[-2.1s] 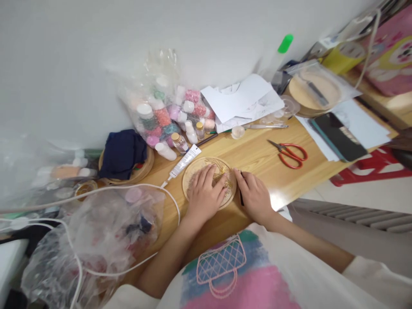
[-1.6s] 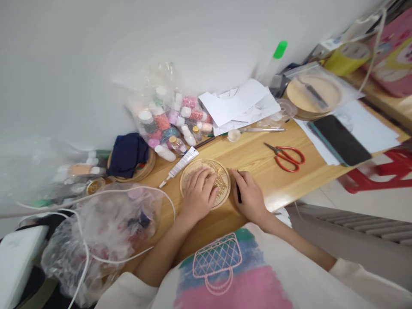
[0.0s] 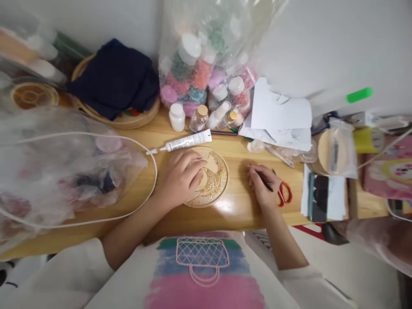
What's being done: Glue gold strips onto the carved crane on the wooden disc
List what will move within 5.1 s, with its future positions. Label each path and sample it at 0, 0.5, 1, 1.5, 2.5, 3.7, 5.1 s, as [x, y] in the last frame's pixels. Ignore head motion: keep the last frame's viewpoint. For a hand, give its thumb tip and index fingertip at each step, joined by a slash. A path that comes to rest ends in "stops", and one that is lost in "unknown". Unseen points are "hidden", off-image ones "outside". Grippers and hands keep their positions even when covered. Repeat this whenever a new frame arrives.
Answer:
black tweezers: [264, 180] [258, 178] [240, 180] [237, 168] [251, 174] [272, 173] [269, 184]
left hand: [199, 170]/[207, 166] [195, 165]/[199, 160] [183, 146]/[179, 139] [184, 150]/[182, 145] [193, 161]/[196, 161] [251, 201]/[249, 199] [233, 212]/[238, 209]
right hand: [250, 170]/[246, 169] [251, 171]/[248, 166] [245, 183]/[232, 172] [236, 164]/[230, 155] [246, 171]/[245, 167] [257, 175]/[255, 169] [252, 184]/[251, 183]

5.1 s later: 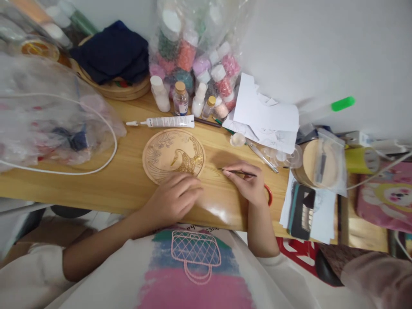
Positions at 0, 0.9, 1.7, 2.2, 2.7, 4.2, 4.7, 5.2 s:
black tweezers: [240, 173] [222, 171] [222, 179] [216, 192] [220, 197] [205, 188] [205, 188] [214, 190]
thin gold strip: [220, 169] [203, 166] [202, 171] [200, 178] [203, 181] [197, 170] stops
left hand: [197, 195]/[203, 194] [189, 175]/[195, 171] [185, 174]/[190, 172] [193, 172]/[194, 174] [195, 174]/[192, 175] [190, 165]/[192, 167] [194, 171]/[192, 173] [192, 168]/[191, 170]
right hand: [223, 171]/[222, 170] [210, 170]/[206, 170] [209, 177]/[206, 177] [203, 186]/[200, 185] [206, 189]/[204, 187] [201, 177]/[196, 176] [199, 177]/[196, 176] [203, 184]/[203, 177]

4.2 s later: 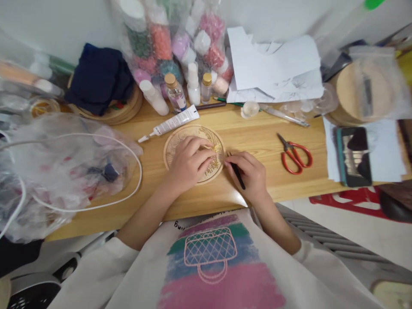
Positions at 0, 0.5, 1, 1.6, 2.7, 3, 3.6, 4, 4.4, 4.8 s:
black tweezers: [236, 172] [236, 172] [246, 170] [245, 165] [247, 159] [248, 150] stops
thin gold strip: [221, 158] [219, 158] [221, 156] [219, 156] [221, 152] stops
right hand: [227, 163]/[222, 163] [226, 164]/[222, 163] [233, 168]/[230, 162] [230, 164]/[225, 161] [231, 159]/[227, 158] [233, 153]/[230, 154] stops

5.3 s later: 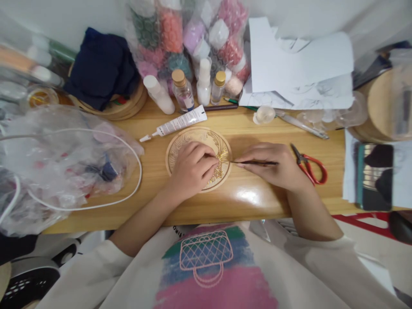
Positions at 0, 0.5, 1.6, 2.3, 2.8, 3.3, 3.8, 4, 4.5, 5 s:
black tweezers: [256, 162] [255, 163] [253, 163] [252, 163] [252, 163] [255, 164] [263, 174] [263, 184] [271, 200] [272, 205]
thin gold strip: [226, 160] [226, 160] [225, 160] [225, 161] [224, 161] [229, 161] [232, 168] [233, 172] [237, 177] [239, 178]
left hand: [217, 161]/[218, 164] [217, 161]/[218, 165] [216, 162]/[217, 165] [216, 161]/[217, 166] [216, 162]/[217, 165] [225, 163]/[227, 159] [230, 169]/[226, 170] [229, 173]/[227, 174] [232, 177]/[233, 180] [234, 177]/[234, 181]
right hand: [238, 166]/[236, 166] [237, 165]/[235, 165] [236, 166]/[234, 165] [236, 167]/[233, 166] [236, 166]/[232, 166] [238, 167]/[235, 165] [242, 174]/[238, 173] [241, 180]/[238, 178] [246, 189]/[241, 186] [248, 191]/[243, 190]

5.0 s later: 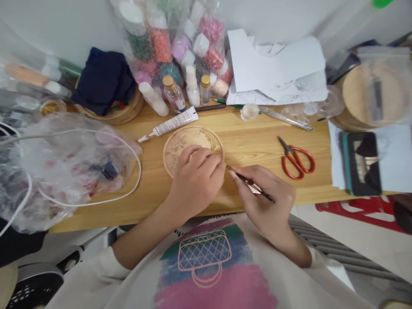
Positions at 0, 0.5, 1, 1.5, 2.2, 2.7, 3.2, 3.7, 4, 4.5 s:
black tweezers: [252, 184] [264, 182] [249, 184] [239, 182] [234, 172] [252, 154] [248, 146] stops
thin gold strip: [227, 166] [224, 158] [227, 165] [225, 166] [219, 154] [221, 157] [224, 160] [227, 163] [230, 167] [231, 168]
left hand: [223, 166]/[223, 170] [220, 161]/[220, 168] [224, 166]/[223, 173] [221, 166]/[219, 175] [214, 158]/[214, 156] [212, 156]/[213, 159] [218, 160]/[219, 163] [220, 165]/[223, 169] [220, 167]/[225, 171] [222, 167]/[227, 172]
right hand: [234, 177]/[229, 175] [243, 173]/[243, 169] [235, 173]/[225, 168] [228, 171]/[224, 169] [223, 159]/[221, 158] [250, 149]/[239, 145] [228, 164]/[224, 162] [231, 166]/[225, 166] [235, 169]/[228, 170] [237, 171]/[230, 171]

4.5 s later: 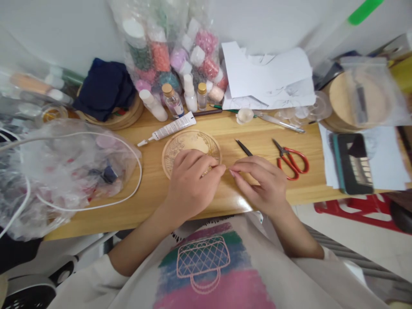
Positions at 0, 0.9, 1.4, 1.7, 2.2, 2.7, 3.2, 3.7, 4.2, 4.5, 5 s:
thin gold strip: [228, 169] [217, 154] [216, 156] [216, 156] [216, 156] [216, 156] [220, 155] [220, 154] [221, 155] [226, 155] [248, 159]
left hand: [219, 169]/[224, 173] [207, 161]/[209, 155] [204, 163]/[209, 161] [204, 163]/[209, 161] [204, 163]/[210, 161] [204, 162]/[209, 159] [215, 156]/[218, 155] [216, 154]/[218, 155] [217, 156]/[219, 159] [219, 156]/[223, 160] [241, 157]/[245, 160]
right hand: [233, 172]/[227, 172] [224, 158]/[222, 160] [222, 160]/[219, 159] [222, 160]/[219, 159] [223, 161]/[218, 159] [222, 160]/[218, 159] [223, 160]/[219, 159] [223, 160]/[218, 158] [225, 159]/[220, 159] [246, 156]/[242, 155] [285, 169]/[289, 162]

